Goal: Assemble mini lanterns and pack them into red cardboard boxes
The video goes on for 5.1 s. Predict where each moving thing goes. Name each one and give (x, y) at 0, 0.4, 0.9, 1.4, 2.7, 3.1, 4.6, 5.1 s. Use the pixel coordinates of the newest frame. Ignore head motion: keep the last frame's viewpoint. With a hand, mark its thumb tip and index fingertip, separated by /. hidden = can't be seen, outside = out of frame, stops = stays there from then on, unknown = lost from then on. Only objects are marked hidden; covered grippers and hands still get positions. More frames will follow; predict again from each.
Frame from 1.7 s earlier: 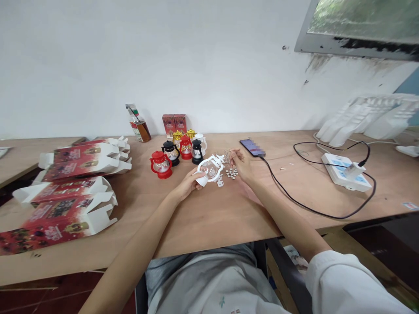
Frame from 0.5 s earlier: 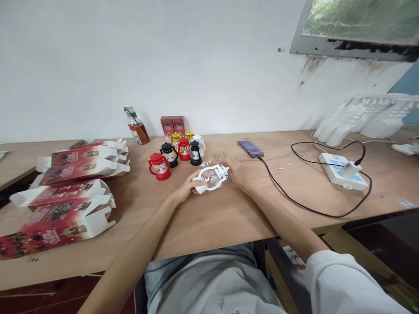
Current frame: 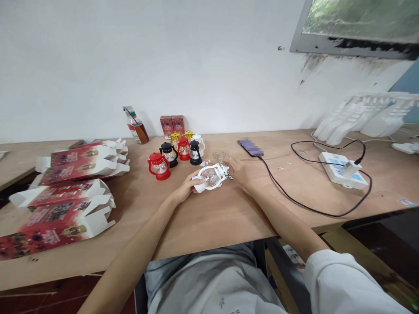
white mini lantern: (211, 177) (211, 177) (212, 175) (209, 169) (195, 168) stops
red cardboard box: (60, 224) (60, 224) (60, 224) (60, 224) (60, 224) hidden (178, 188) (172, 191)
left hand: (205, 181)/(210, 176) (206, 180)/(209, 174) (208, 180)/(210, 169) (207, 177)/(203, 173) (177, 197)/(175, 185) unknown
right hand: (227, 163)/(220, 164) (227, 164)/(221, 166) (223, 160)/(222, 156) (229, 154)/(229, 159) (206, 186)/(200, 186) (202, 189)/(202, 192) (204, 191)/(202, 192) (204, 190)/(195, 186)

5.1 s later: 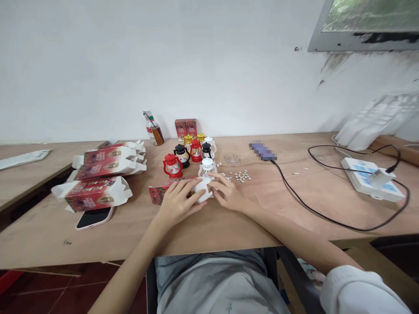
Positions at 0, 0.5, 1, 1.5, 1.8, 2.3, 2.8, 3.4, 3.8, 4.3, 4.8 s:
left hand: (204, 199)/(204, 192) (204, 203)/(207, 194) (205, 201)/(207, 192) (201, 197)/(203, 187) (201, 199)/(204, 185) (198, 197)/(200, 190) (197, 201)/(201, 194) (199, 202)/(203, 197) (200, 203)/(203, 197) (205, 210)/(208, 203) (188, 189)/(169, 173)
right hand: (215, 191)/(206, 187) (215, 186)/(213, 187) (214, 187)/(208, 184) (208, 192)/(207, 183) (210, 190)/(209, 186) (213, 186)/(209, 188) (205, 200)/(205, 192) (204, 201)/(208, 194) (201, 203)/(206, 195) (204, 209)/(198, 187) (200, 211)/(193, 212)

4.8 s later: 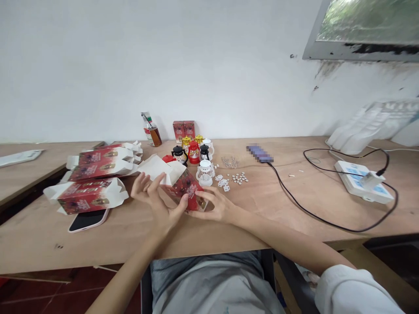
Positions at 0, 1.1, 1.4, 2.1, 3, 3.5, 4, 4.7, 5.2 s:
white mini lantern: (206, 173) (205, 173) (216, 160) (204, 153) (208, 152) (202, 156) hidden hidden hidden
red cardboard box: (185, 189) (188, 185) (194, 178) (205, 173) (205, 177) (205, 179) stops
left hand: (186, 191)/(167, 175) (192, 197)/(177, 173) (199, 187)/(182, 165) (211, 180)/(194, 157) unknown
right hand: (198, 213)/(190, 214) (204, 178)/(198, 159) (217, 161)/(218, 144) (214, 136)/(214, 129) (201, 160)/(213, 133) (197, 165)/(203, 146) (205, 164)/(201, 163) (203, 166)/(194, 148) (200, 166)/(191, 165)

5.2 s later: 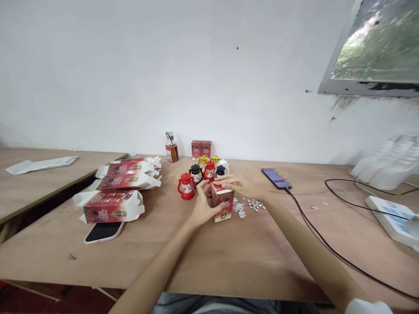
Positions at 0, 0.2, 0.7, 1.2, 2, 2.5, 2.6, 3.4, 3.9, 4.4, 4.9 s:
red cardboard box: (223, 202) (223, 204) (222, 202) (240, 133) (218, 150) stops
red mini lantern: (187, 186) (187, 186) (187, 186) (187, 186) (187, 186) (187, 186) (187, 186) (188, 185) (188, 184) (189, 178) (203, 197)
left hand: (225, 204)/(211, 184) (225, 205)/(216, 186) (225, 205)/(219, 192) (225, 209)/(218, 194) (219, 204)/(218, 204) (216, 202)/(210, 201) (214, 203)/(205, 203) (193, 189)/(176, 186) (195, 193)/(184, 189) (196, 185)/(181, 179) (212, 198)/(204, 188)
right hand: (222, 187)/(212, 186) (222, 193)/(212, 187) (224, 203)/(214, 187) (246, 142)/(251, 118) (217, 152)/(220, 141) (223, 143)/(230, 129) (233, 137)/(240, 124) (255, 204)/(258, 197) (244, 203)/(241, 197) (245, 201)/(244, 204) (249, 197)/(248, 200)

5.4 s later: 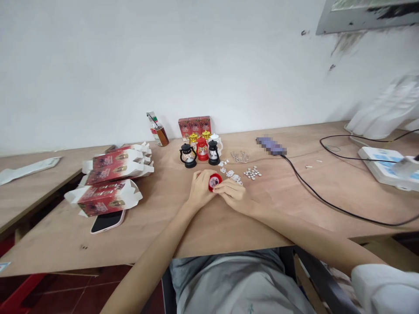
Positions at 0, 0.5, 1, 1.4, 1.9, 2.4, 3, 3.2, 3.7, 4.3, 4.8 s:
red mini lantern: (215, 182) (218, 185) (207, 178) (205, 177) (207, 178) (218, 187) (218, 186) stops
left hand: (219, 185)/(217, 175) (222, 188)/(221, 179) (215, 181)/(210, 168) (213, 180)/(206, 167) (213, 181)/(207, 169) (223, 191)/(221, 177) (225, 190)/(222, 176) (222, 188)/(219, 174) stops
right hand: (218, 190)/(213, 195) (221, 188)/(214, 188) (239, 171)/(235, 169) (247, 173)/(242, 166) (245, 170)/(239, 166) (224, 188)/(221, 191) (223, 187)/(220, 190) (236, 171)/(235, 172) (252, 174)/(244, 174) (257, 175)/(245, 173) (248, 170)/(242, 169)

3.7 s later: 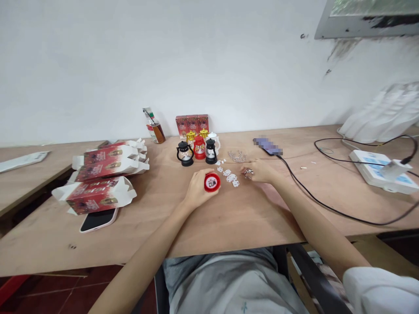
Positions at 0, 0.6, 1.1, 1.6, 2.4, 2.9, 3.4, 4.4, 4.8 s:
red mini lantern: (211, 182) (212, 183) (212, 183) (214, 184) (214, 185) (214, 186) (202, 175) (212, 180) (214, 184)
left hand: (218, 187)/(214, 172) (218, 187)/(214, 172) (218, 187)/(214, 173) (220, 188)/(217, 174) (219, 188)/(218, 175) (219, 186)/(218, 177) (211, 178)/(202, 165) (218, 185)/(213, 173) (219, 188)/(219, 176)
right hand: (248, 174)/(240, 174) (253, 175)/(242, 172) (245, 170)/(238, 169) (219, 185)/(217, 189) (218, 184)/(216, 187) (220, 183)/(218, 189) (229, 180)/(228, 177) (221, 181)/(220, 177) (223, 182)/(216, 184)

